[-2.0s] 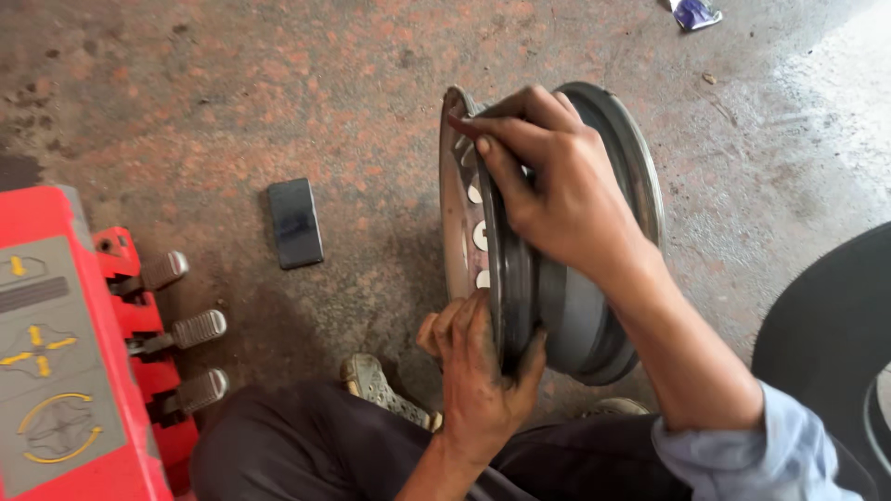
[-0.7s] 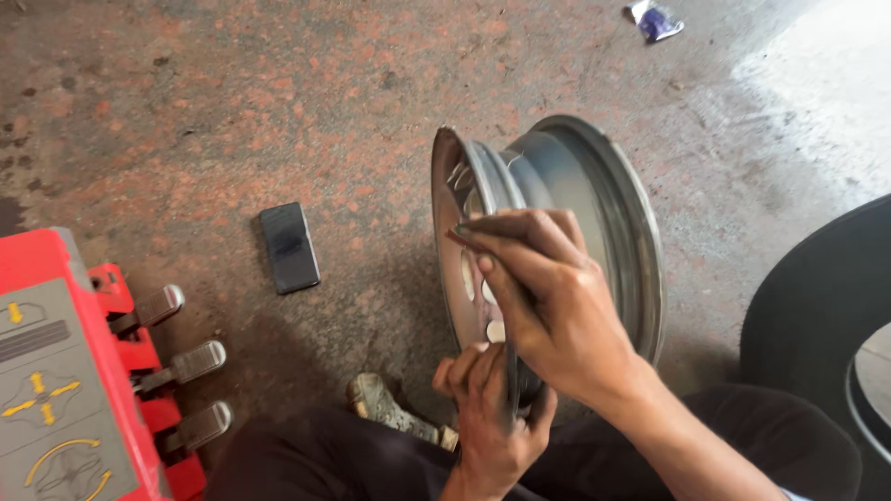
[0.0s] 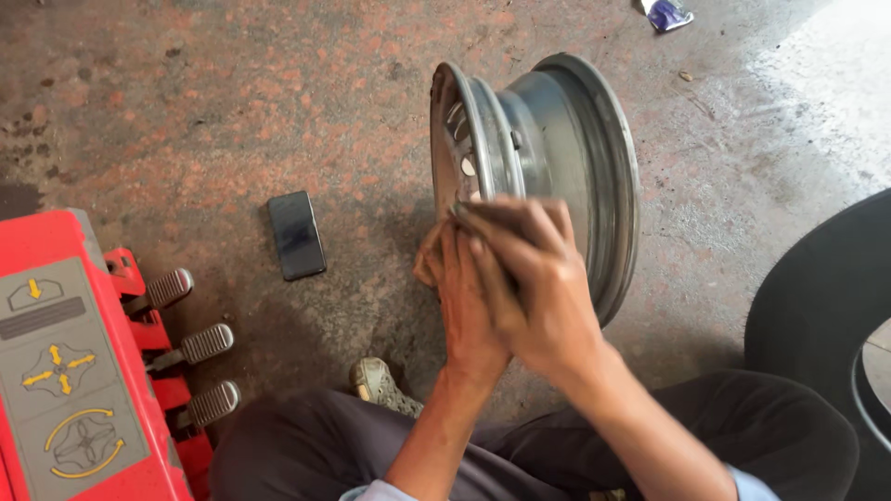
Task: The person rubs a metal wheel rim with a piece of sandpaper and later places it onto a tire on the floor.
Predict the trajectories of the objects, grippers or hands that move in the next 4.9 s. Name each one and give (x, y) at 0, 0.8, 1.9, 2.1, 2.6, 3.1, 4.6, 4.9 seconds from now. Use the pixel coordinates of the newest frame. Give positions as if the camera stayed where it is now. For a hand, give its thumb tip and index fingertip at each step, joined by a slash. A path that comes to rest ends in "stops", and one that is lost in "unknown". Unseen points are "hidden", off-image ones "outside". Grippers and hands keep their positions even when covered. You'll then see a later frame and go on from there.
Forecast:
gray metal wheel rim: (535, 195) (515, 193) (527, 208) (527, 211) (522, 190) (525, 205) (520, 182) (514, 185)
folded piece of sandpaper: (482, 213) (500, 204) (486, 169) (479, 149) (493, 191) (470, 175) (481, 113) (463, 124)
left hand: (500, 252)/(495, 207) (527, 280)/(493, 239) (522, 317)/(501, 285) (523, 323)/(501, 290) (499, 301)/(488, 321) (505, 295)/(465, 270) (517, 301)/(488, 301) (516, 302)/(486, 311)
right hand: (476, 234)/(461, 202) (477, 227)/(471, 179) (467, 181)/(460, 160) (455, 184)/(450, 162) (476, 213)/(464, 181) (454, 198)/(439, 190) (471, 157)/(467, 119) (464, 175)/(456, 130)

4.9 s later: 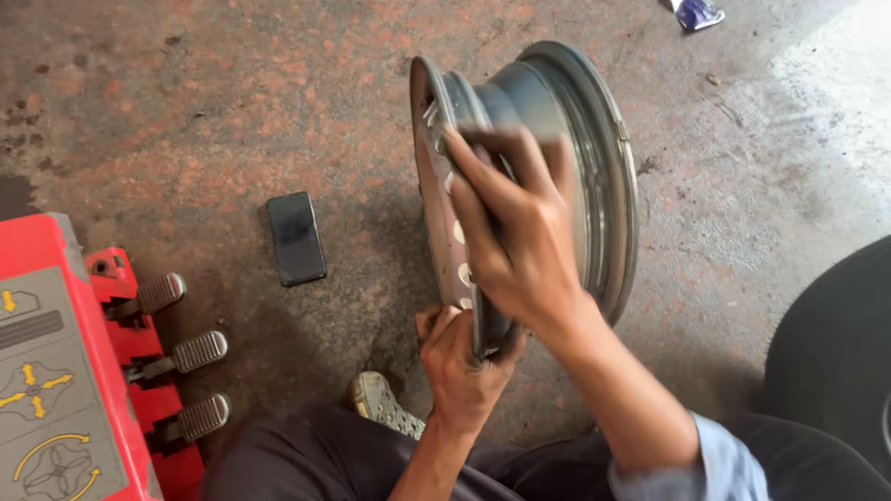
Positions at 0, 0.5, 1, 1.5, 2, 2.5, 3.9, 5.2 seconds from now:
gray metal wheel rim: (525, 199) (528, 204) (537, 202) (540, 208) (531, 181) (538, 213) (532, 251) (528, 266)
folded piece of sandpaper: (471, 141) (475, 209) (472, 205) (472, 173) (472, 211) (468, 153) (473, 155) (499, 246)
left hand: (523, 323)/(491, 332) (525, 320)/(495, 333) (511, 317)/(493, 315) (512, 296)/(485, 280) (510, 300)/(484, 307) (527, 285)/(483, 275) (516, 359)/(486, 356) (509, 343)/(485, 330)
right hand: (470, 196)/(463, 147) (465, 224)/(451, 182) (448, 244)/(436, 222) (455, 223)/(436, 200) (467, 235)/(444, 227) (460, 173)/(443, 172) (452, 200)/(442, 167) (469, 267)/(464, 219)

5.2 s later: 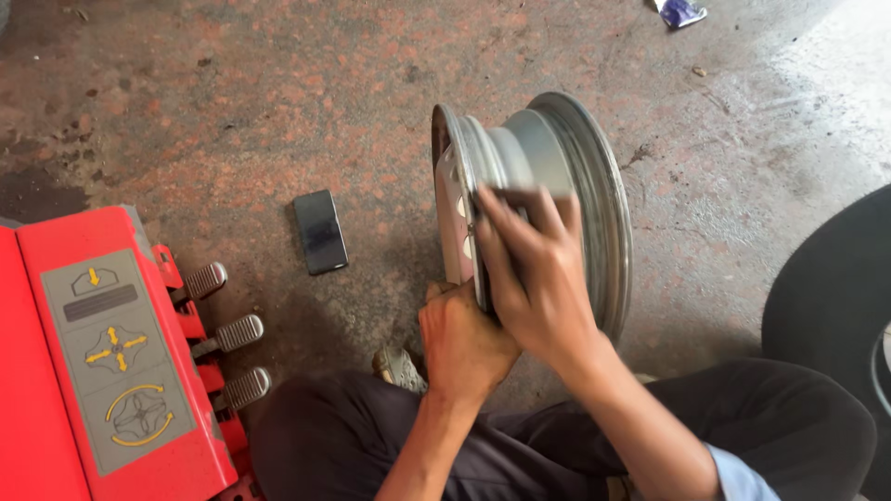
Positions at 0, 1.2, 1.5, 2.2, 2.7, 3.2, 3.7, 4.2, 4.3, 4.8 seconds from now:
gray metal wheel rim: (532, 230) (535, 200) (537, 201) (542, 208) (542, 193) (546, 220) (545, 221) (545, 235) (543, 232) (556, 209)
folded piece of sandpaper: (507, 200) (475, 203) (480, 212) (465, 99) (476, 76) (501, 192) (510, 183) (473, 100) (471, 100) (528, 195)
left hand: (517, 300)/(495, 290) (528, 304)/(499, 300) (522, 291)/(496, 296) (528, 271)/(499, 292) (530, 268)/(498, 268) (528, 282)/(473, 225) (511, 287)/(478, 234) (502, 320)/(480, 279) (504, 314)/(482, 276) (496, 279)/(492, 230)
right hand: (481, 220)/(475, 179) (454, 221)/(441, 204) (461, 222)/(446, 209) (448, 115)/(439, 105) (471, 104)/(456, 92) (484, 236)/(483, 182) (479, 211)/(481, 164) (454, 99)/(460, 94) (456, 108)/(462, 117) (506, 213)/(497, 171)

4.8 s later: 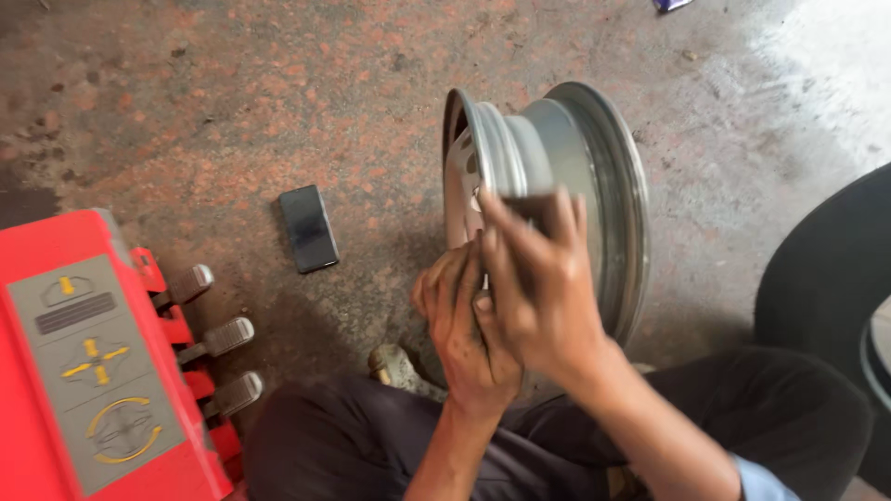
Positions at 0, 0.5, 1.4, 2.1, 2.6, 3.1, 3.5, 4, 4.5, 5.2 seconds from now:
gray metal wheel rim: (546, 223) (542, 214) (532, 241) (539, 220) (539, 230) (532, 205) (533, 205) (530, 199) (531, 195) (525, 207)
folded piece of sandpaper: (518, 209) (481, 110) (490, 179) (505, 194) (493, 147) (513, 191) (508, 212) (481, 111) (507, 207) (470, 132)
left hand: (485, 295)/(480, 243) (487, 270)/(474, 230) (474, 290)/(451, 236) (446, 268)/(479, 257) (483, 279)/(462, 234) (477, 275)/(469, 238) (475, 254)/(476, 211) (471, 256)/(469, 221) (475, 243)/(469, 202) (470, 271)/(463, 236)
right hand: (495, 228)/(485, 183) (471, 138)/(464, 123) (465, 217)/(458, 177) (477, 214)/(469, 167) (465, 143)/(466, 131) (489, 216)/(481, 174) (479, 243)/(467, 190) (464, 138)/(455, 107) (480, 230)/(469, 183) (458, 159)/(474, 171)

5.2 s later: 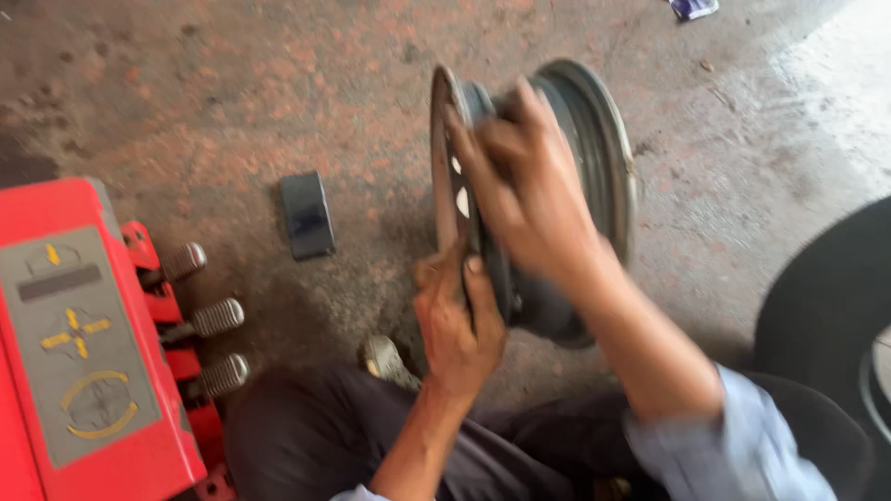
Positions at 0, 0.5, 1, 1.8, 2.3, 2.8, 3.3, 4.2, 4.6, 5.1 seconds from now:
gray metal wheel rim: (533, 202) (533, 199) (530, 208) (530, 207) (522, 212) (573, 261) (599, 281) (556, 231) (551, 206) (552, 194)
folded piece of sandpaper: (482, 122) (494, 199) (469, 94) (471, 99) (487, 225) (553, 389) (570, 397) (582, 230) (526, 234) (512, 161)
left hand: (474, 264)/(470, 228) (466, 284)/(470, 274) (468, 287)/(480, 293) (475, 293)/(480, 281) (463, 287)/(482, 284) (543, 421)/(549, 364) (514, 433)/(509, 364) (502, 317)/(487, 263) (494, 274)/(485, 223) (493, 259)/(468, 205)
right hand: (468, 149)/(484, 163) (464, 228)/(458, 186) (446, 109)/(446, 103) (449, 123)/(456, 122) (460, 258)/(451, 215) (550, 416)/(545, 343) (600, 386)/(627, 304) (565, 233)/(598, 173) (496, 251)/(498, 197) (492, 186)/(487, 140)

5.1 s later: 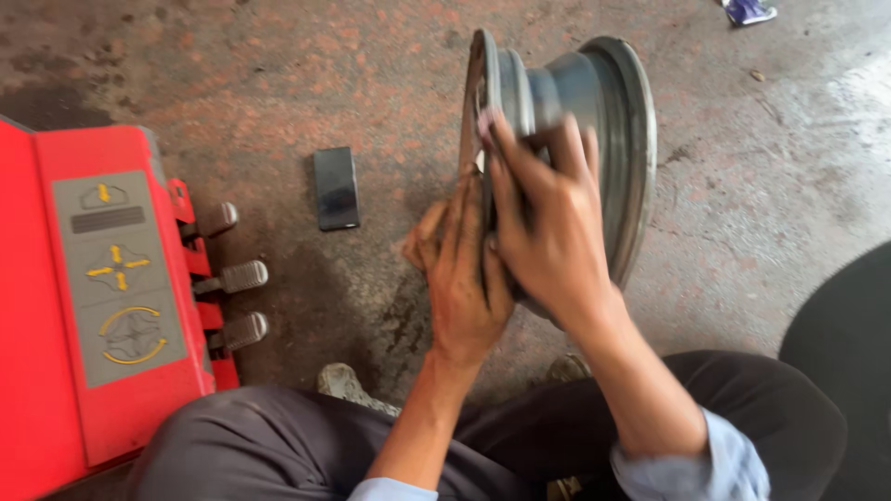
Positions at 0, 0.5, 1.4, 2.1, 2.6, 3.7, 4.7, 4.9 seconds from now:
gray metal wheel rim: (557, 175) (550, 166) (541, 162) (551, 153) (521, 166) (531, 153) (523, 157) (524, 157)
folded piece of sandpaper: (519, 138) (510, 96) (500, 94) (492, 23) (485, 107) (462, 3) (486, 161) (477, 82)
left hand: (494, 238)/(473, 182) (486, 236)/(470, 186) (488, 230)/(474, 180) (498, 262)/(473, 222) (479, 248)/(460, 198) (485, 269)/(463, 223) (452, 214)/(454, 171) (453, 223)/(450, 182)
right hand: (497, 161)/(495, 115) (504, 129)/(495, 96) (503, 136)/(489, 93) (490, 37)/(474, 12) (481, 136)/(471, 101) (452, 23)/outside (462, 183)/(453, 141) (460, 112)/(452, 76)

